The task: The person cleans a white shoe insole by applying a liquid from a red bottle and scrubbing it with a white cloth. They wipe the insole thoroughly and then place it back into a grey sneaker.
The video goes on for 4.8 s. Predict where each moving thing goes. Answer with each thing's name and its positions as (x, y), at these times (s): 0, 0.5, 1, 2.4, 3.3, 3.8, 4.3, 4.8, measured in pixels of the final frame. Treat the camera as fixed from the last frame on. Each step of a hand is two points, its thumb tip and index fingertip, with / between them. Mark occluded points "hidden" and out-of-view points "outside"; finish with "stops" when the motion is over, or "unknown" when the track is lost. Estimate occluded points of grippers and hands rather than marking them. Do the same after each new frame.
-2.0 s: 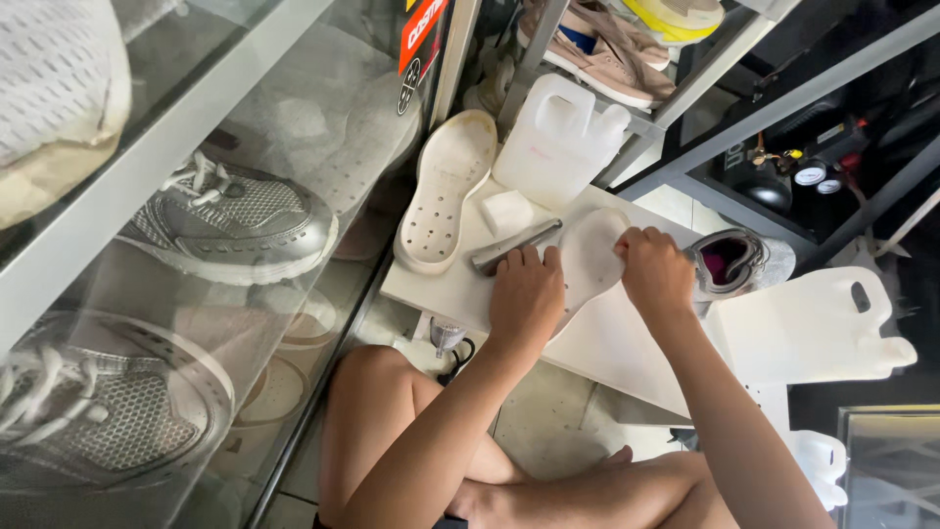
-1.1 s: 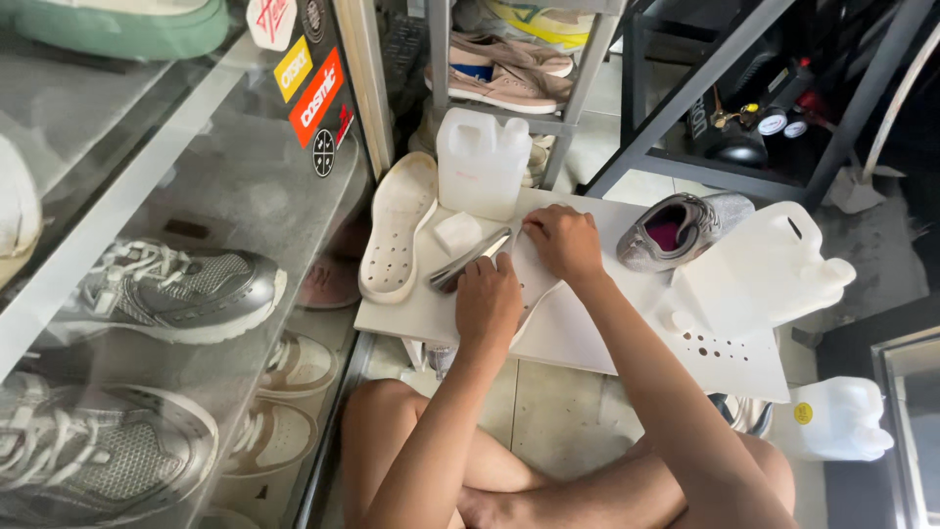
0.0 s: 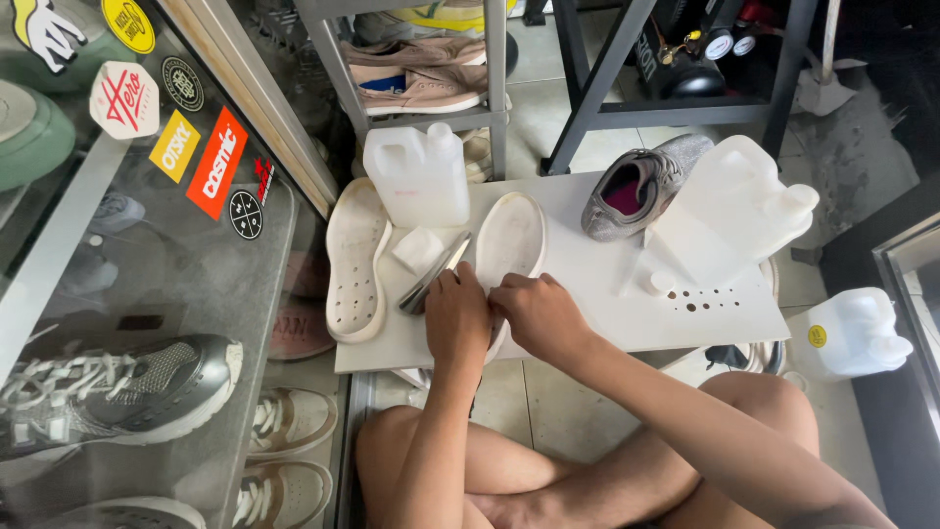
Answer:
right hand: (508, 300)/(504, 306) (543, 213)/(536, 216) (499, 212)/(496, 210) (522, 256)/(521, 255) (525, 290)/(522, 295) (523, 207)/(520, 204) (487, 268)/(483, 264) (533, 214)/(528, 216)

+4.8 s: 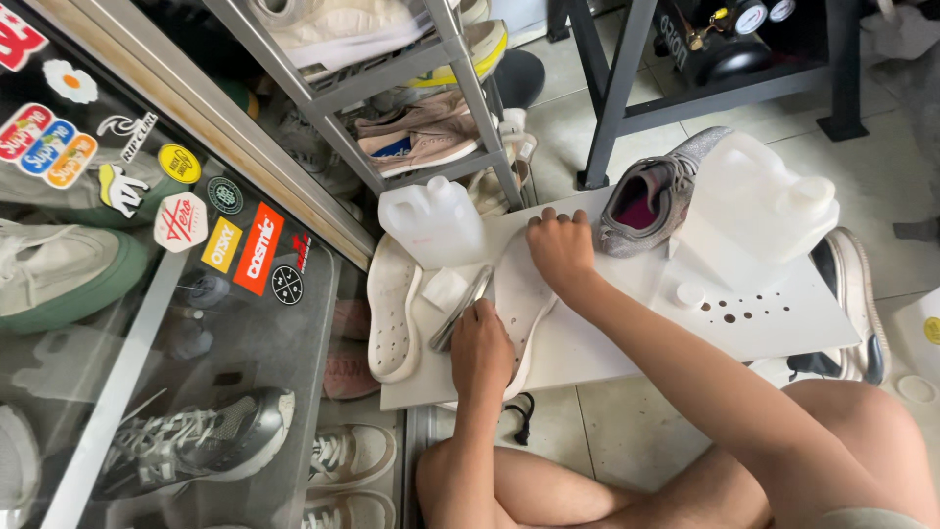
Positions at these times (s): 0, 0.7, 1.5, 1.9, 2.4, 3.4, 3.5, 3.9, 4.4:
left hand: (489, 313)/(492, 322) (470, 322)/(476, 314) (524, 391)/(428, 332) (523, 393)/(424, 335) (522, 395)/(428, 333) (525, 397)/(435, 331) (525, 395)/(436, 331) (529, 395)/(443, 332) (533, 391)/(448, 332)
right hand: (549, 237)/(545, 239) (535, 291)/(532, 295) (511, 300)/(510, 298) (494, 334)/(493, 331) (494, 387)/(485, 393) (497, 375)/(496, 366) (489, 380)/(489, 372) (561, 242)/(560, 241) (530, 355)/(526, 342)

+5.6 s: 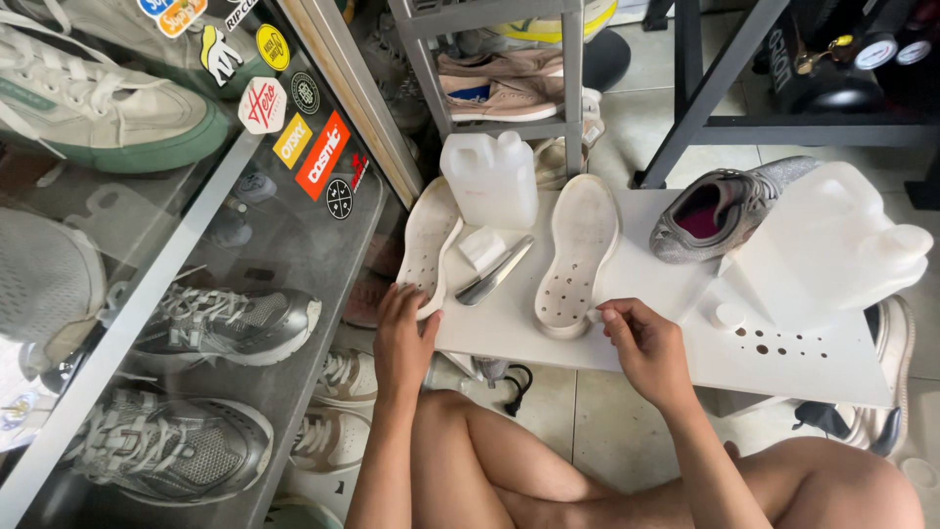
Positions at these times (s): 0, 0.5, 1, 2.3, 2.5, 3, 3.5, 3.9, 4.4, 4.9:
white perforated shoe sole: (577, 257) (577, 257) (577, 257) (577, 257) (577, 257) (598, 254) (665, 236) (654, 238) stops
white perforated shoe sole: (426, 247) (409, 344) (521, 481) (551, 382) stops
grey knit sneaker: (723, 210) (723, 210) (723, 210) (749, 189) (716, 184) (491, 194) (506, 228) (551, 254) (566, 259) (563, 262)
small white cloth wad: (595, 314) (593, 320) (584, 320) hidden hidden hidden hidden (681, 252) (780, 287) outside
left hand: (440, 313)/(423, 296) (409, 415)/(382, 410) outside/(498, 514) (739, 240)/(695, 234) (702, 223)/(668, 225) (501, 299)/(498, 240) (467, 263)/(483, 228) (532, 289)/(536, 250) (574, 292)/(552, 252) (571, 290)/(546, 259)
right hand: (610, 310)/(600, 310) (609, 316)/(598, 318) (600, 316)/(589, 318) (612, 320)/(611, 319) (613, 314)/(606, 309) (549, 350)/(547, 343) (566, 239)/(567, 241) (696, 263)/(676, 253) (815, 292)/(794, 276) outside

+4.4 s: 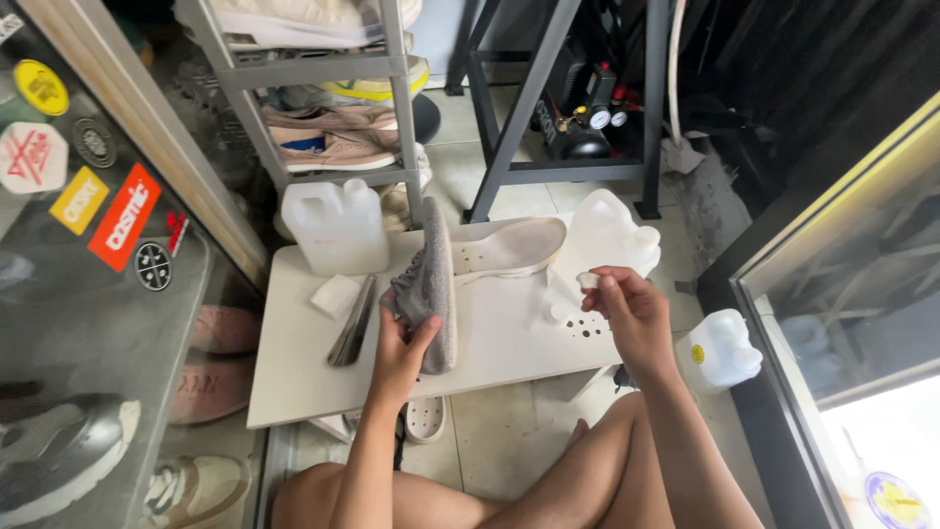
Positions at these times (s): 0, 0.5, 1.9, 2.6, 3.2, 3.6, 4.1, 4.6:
small white cloth wad: (587, 279) (666, 227) (475, 350) (468, 349) (475, 362) (480, 361) (480, 356) (473, 363)
left hand: (439, 317)/(411, 285) (436, 315)/(406, 292) (464, 348)/(470, 344) (473, 362)/(460, 345) (478, 374)/(473, 361) (475, 368)/(472, 358) (468, 354)/(460, 347) (464, 361)/(464, 352)
right hand: (608, 278)/(593, 270) (684, 228)/(676, 220) (484, 358)/(481, 356) (490, 354)/(488, 353) (486, 363)/(483, 353) (493, 360)/(490, 345) (490, 365)/(484, 345) (482, 372)/(474, 376)

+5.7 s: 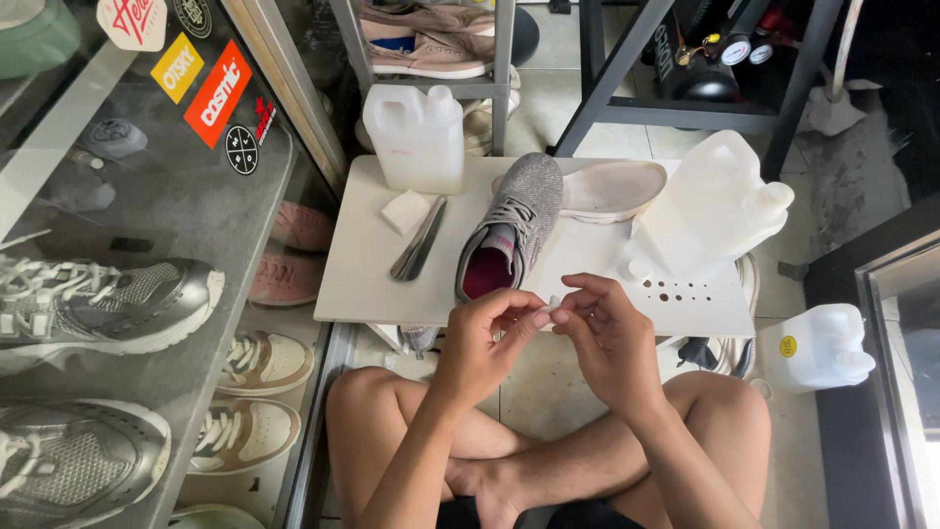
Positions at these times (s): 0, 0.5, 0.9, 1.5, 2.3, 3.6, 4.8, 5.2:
grey knit sneaker: (513, 229) (513, 229) (513, 229) (517, 226) (496, 237) (478, 229) stops
small white cloth wad: (551, 306) (564, 310) (570, 313) (798, 191) hidden hidden hidden (779, 163)
white translucent plastic jug: (717, 206) (717, 206) (717, 206) (717, 206) (707, 211) (841, 181) (681, 204) (685, 201)
left hand: (546, 315)/(546, 309) (555, 313)/(555, 302) (566, 312)/(564, 307) (533, 272)/(493, 285) (497, 263)/(493, 238) (484, 260)/(494, 244) (473, 254)/(485, 238) (483, 259)/(491, 244)
right hand: (561, 312)/(566, 282) (570, 312)/(560, 295) (566, 323)/(566, 309) (816, 193)/(817, 182) (724, 251)/(787, 196) (891, 223)/(907, 227) (706, 220)/(764, 183) (789, 170)/(781, 156)

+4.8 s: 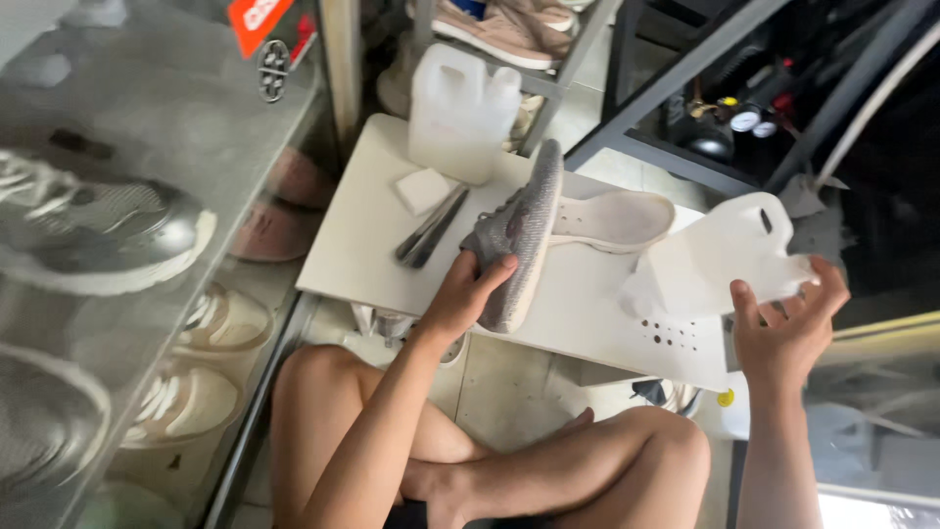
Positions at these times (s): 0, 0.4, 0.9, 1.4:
left hand: (509, 258)/(515, 241) (518, 266)/(518, 249) (520, 258)/(519, 266) (521, 259)/(510, 276)
right hand: (743, 281)/(808, 261) (837, 256)/(834, 241) (523, 287)/(519, 286) (513, 305)/(509, 306)

